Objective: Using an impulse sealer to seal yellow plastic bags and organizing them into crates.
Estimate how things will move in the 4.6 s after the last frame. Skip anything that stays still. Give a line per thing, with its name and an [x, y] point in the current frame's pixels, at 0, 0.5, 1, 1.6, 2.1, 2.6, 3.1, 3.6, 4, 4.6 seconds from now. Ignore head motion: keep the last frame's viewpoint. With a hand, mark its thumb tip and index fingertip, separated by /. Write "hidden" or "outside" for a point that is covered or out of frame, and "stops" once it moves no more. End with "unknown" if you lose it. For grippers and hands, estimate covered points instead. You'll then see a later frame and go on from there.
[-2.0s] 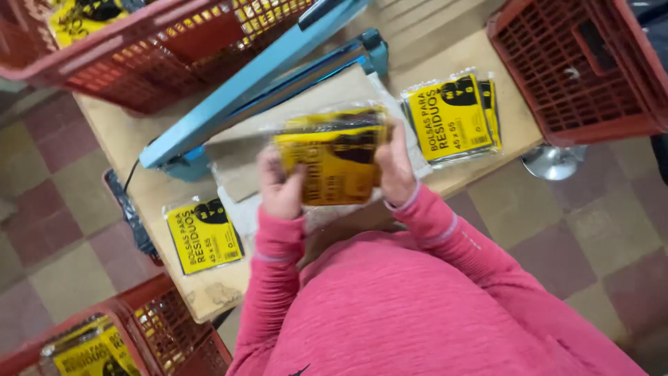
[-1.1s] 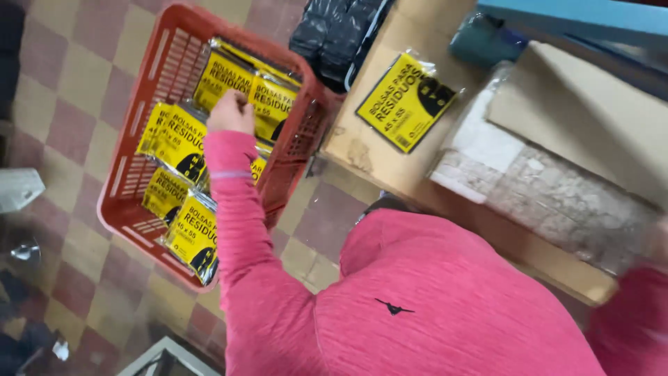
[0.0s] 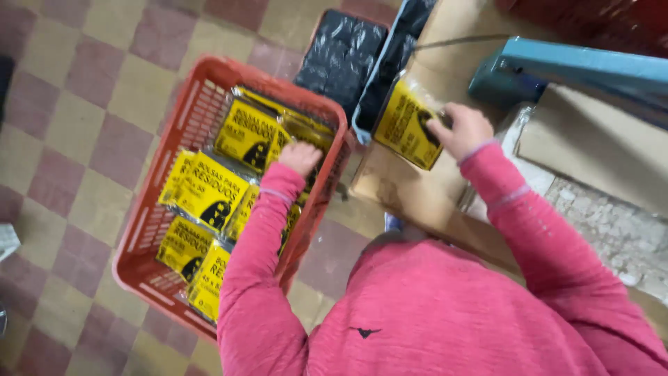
yellow bag pack: [411, 123] [618, 228] outside [621, 191] [666, 180] [667, 175] [667, 175] [662, 175] [634, 177] [631, 175]
yellow bag pack: [303, 141] [222, 140] [497, 196] [481, 146] [512, 156] [524, 153] [525, 140] [537, 139] [529, 136] [528, 139]
left hand: [313, 161]/[316, 158] [200, 165]/[192, 158] [473, 173]/[471, 168] [475, 87]/[468, 79] [489, 96]/[487, 87] [526, 155]/[541, 119] [503, 120]/[489, 94] [527, 131]/[520, 98] [547, 168]/[550, 121] [550, 157]/[557, 114]
right hand: [430, 124]/[443, 117] [663, 225]/outside outside outside outside [563, 155]/[597, 121] [527, 198]/[555, 148] [568, 192]/[615, 146] [607, 189]/[664, 151] outside

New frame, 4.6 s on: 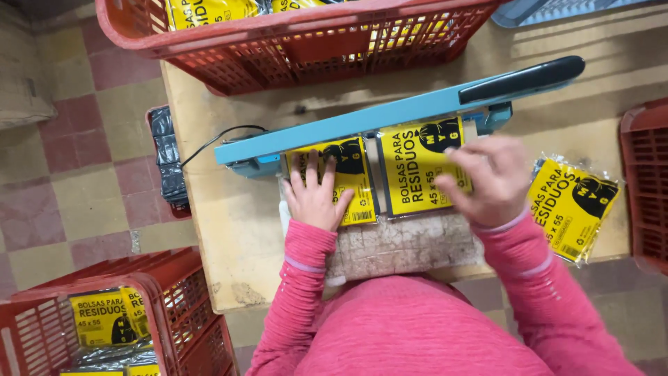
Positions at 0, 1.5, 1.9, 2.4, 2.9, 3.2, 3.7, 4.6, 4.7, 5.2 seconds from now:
blue impulse sealer arm: [397, 112] [366, 115] [367, 123] [368, 111] stops
yellow bag pack: [423, 167] [423, 167] [423, 167] [429, 163] [405, 150] [406, 188] hidden hidden hidden hidden
yellow bag pack: [331, 183] [328, 176] [334, 184] [338, 175] [318, 209] [362, 208] [562, 204] [582, 222] [592, 221] outside
small pile of yellow bag packs: [517, 190] [517, 190] [517, 190] [517, 190] [517, 190] [517, 190] [517, 190] [558, 247] [564, 251] outside
left hand: [351, 192]/[331, 160] [365, 227]/[355, 203] [333, 191]/[290, 172] [325, 181]/[300, 175] [296, 218]/[281, 199] [329, 211]/[326, 184] [540, 211]/[535, 164] [560, 207]/[546, 158] [568, 210]/[569, 163] outside
right hand: [434, 175]/[452, 152] [415, 102]/[433, 87] [420, 103]/[438, 85] [445, 160]/[460, 130] [435, 151]/[450, 144] [425, 224]/[437, 216] [578, 219]/[621, 201] [574, 246]/[599, 225] [583, 248]/[610, 226] outside

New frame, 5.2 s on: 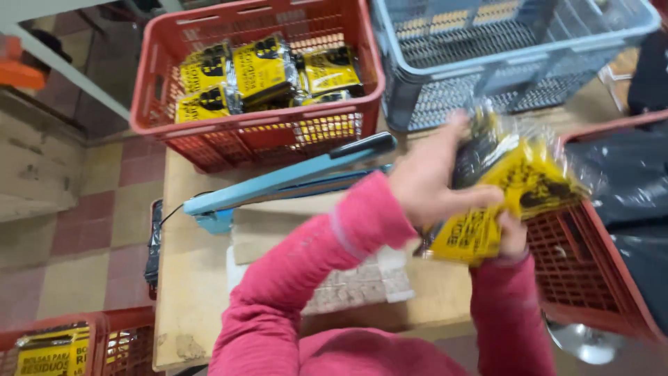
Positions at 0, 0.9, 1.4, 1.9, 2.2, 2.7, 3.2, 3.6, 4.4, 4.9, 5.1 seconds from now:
yellow bag pack: [506, 188] [339, 112] hidden hidden hidden hidden hidden hidden hidden hidden hidden
small pile of yellow bag packs: [475, 225] [349, 96] hidden hidden hidden hidden hidden hidden hidden hidden hidden
thick stack of yellow bag packs: hidden hidden outside outside outside outside outside outside outside outside [167, 314]
yellow bag pack: hidden hidden hidden hidden hidden hidden hidden hidden outside [114, 367] [212, 306]
left hand: [489, 193]/[467, 123] [75, 350]/[96, 343] outside outside outside outside outside outside outside outside [213, 332]/[204, 315]
right hand: [502, 213]/[476, 182] [350, 117]/[357, 118] unknown

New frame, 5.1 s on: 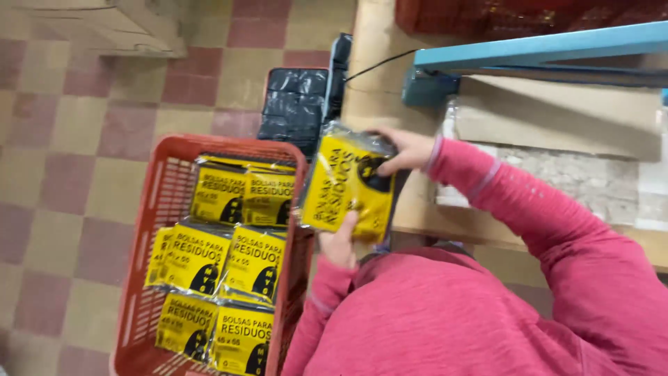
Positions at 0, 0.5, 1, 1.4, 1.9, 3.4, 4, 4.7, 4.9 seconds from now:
thick stack of yellow bag packs: [350, 186] [375, 145] [371, 138] stops
yellow bag pack: [350, 186] [376, 152] [347, 161] [334, 162] [341, 142] [425, 116] [454, 100] stops
yellow bag pack: hidden hidden [391, 152] [383, 148] [461, 111] [527, 118] [556, 102] [554, 97] [552, 96]
left hand: [353, 214]/[337, 193] [357, 161]/[332, 153] [328, 159]/[321, 149] [315, 149]/[311, 139] [315, 138]/[317, 138] [408, 66]/[399, 70] [482, 120]/[467, 78] [491, 105]/[492, 68] [491, 97]/[490, 64]
right hand: [381, 172]/[362, 133] [401, 133]/[387, 105] [403, 118]/[410, 113] [399, 119]/[403, 114] [520, 94]/[520, 87] [569, 69]/[583, 58] [509, 123]/[531, 88] [500, 109]/[516, 67] [500, 104]/[514, 65]

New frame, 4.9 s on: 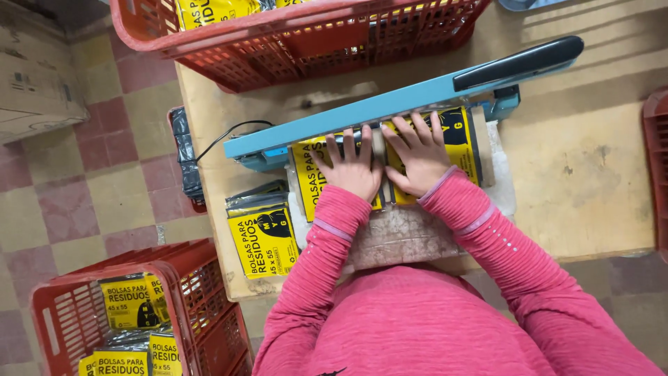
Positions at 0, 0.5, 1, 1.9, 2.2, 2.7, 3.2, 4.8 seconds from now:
blue impulse sealer arm: [399, 101] [399, 101] [379, 107] [365, 114] [365, 109] [365, 107] [380, 123] [380, 123]
yellow bag pack: [337, 174] [333, 173] [333, 169] [331, 169] [334, 169] [337, 168] [346, 177] [599, 169]
yellow bag pack: [432, 154] [428, 153] [432, 150] [428, 152] [428, 152] [428, 152] [428, 157] [575, 151]
yellow bag pack: [263, 240] [263, 240] [263, 240] [263, 240] [263, 240] [263, 240] [263, 240] [277, 221]
left hand: [377, 160]/[364, 128] [380, 163]/[363, 130] [416, 196]/[413, 160] [398, 229]/[401, 204] [347, 198]/[333, 180] [342, 185]/[293, 161] [329, 188]/[315, 180] [249, 208]/[229, 210]
right hand: [387, 168]/[386, 128] [392, 169]/[385, 141] [421, 76]/[450, 63] [414, 95]/[432, 79] [414, 91]/[436, 72] [430, 76]/[437, 65] [444, 158]/[478, 152] [633, 166]/[623, 162]

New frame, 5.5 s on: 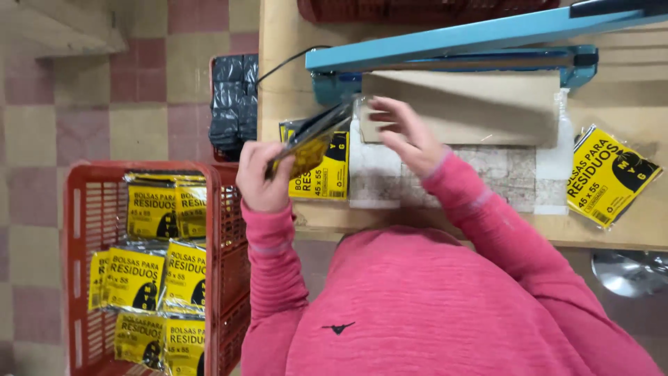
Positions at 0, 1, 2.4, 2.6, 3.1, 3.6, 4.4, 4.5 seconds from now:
blue impulse sealer arm: [491, 32] [491, 32] [491, 32] [491, 32] [491, 32] [442, 44] [430, 52] [431, 48]
yellow bag pack: [311, 141] [354, 182] [380, 117] [378, 117] [379, 111] [377, 104] [384, 104] [384, 104]
yellow bag pack: [318, 172] [542, 139] [478, 112] [474, 111] [479, 98] stops
left hand: [291, 155]/[280, 147] [323, 161]/[313, 158] [412, 136]/[394, 94] [408, 128]/[391, 87] [407, 116]/[392, 79] [450, 143]/[446, 101] [447, 184]/[452, 144] [445, 184]/[449, 149]
right hand: [387, 132]/[381, 99] [611, 106]/[607, 107] [436, 135]/[450, 91] [435, 134]/[447, 89] [440, 124]/[453, 81] [484, 25]/[512, 13] [474, 44]/[495, 26] [474, 44]/[496, 25]

